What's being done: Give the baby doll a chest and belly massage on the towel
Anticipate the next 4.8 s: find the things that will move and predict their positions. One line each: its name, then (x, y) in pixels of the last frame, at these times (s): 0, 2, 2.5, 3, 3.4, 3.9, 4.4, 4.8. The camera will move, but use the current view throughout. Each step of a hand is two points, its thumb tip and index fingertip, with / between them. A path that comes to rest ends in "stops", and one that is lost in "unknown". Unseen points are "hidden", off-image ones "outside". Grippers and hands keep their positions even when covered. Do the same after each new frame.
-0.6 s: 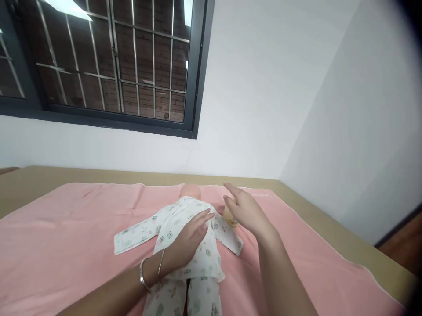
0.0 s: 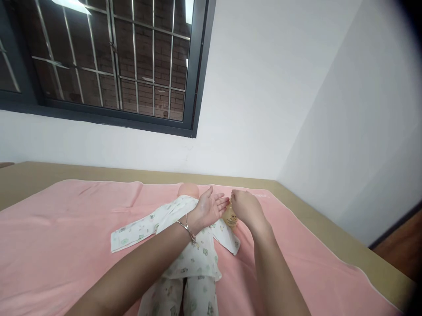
baby doll in white patterned pajamas: (186, 239) (186, 239) (186, 239) (186, 239) (188, 245) (185, 248) (183, 247) (187, 247)

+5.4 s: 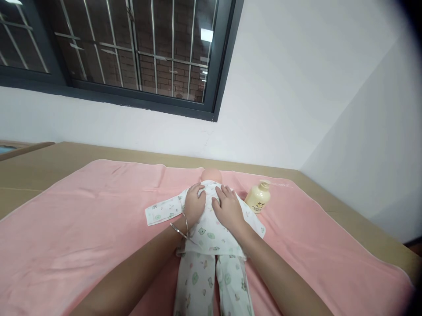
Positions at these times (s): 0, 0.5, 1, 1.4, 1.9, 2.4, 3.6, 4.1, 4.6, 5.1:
left hand: (202, 191)/(206, 187) (207, 192)/(208, 186) (207, 194)/(211, 192) (209, 194)/(211, 186) (208, 194)/(210, 190) (209, 195)/(212, 192) (207, 194)/(209, 186) (206, 195)/(208, 189) (209, 196)/(210, 186) (207, 196)/(209, 194)

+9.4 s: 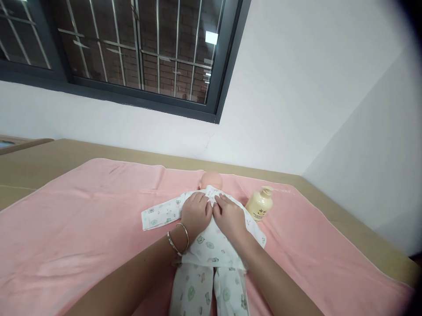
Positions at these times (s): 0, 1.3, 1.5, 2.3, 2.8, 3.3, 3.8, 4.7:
left hand: (208, 202)/(210, 202) (207, 201)/(210, 193) (207, 201)/(210, 193) (207, 201)/(210, 193) (207, 201)/(210, 193) (207, 201)/(210, 193) (207, 201)/(205, 191) (206, 202)/(210, 196)

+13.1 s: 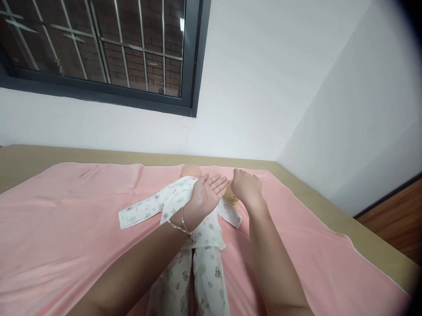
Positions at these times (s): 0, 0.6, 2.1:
left hand: (210, 175)/(219, 173) (180, 172)/(193, 168) (173, 174)/(185, 169)
right hand: (236, 181)/(234, 176) (230, 181)/(233, 175) (177, 200)/(171, 181)

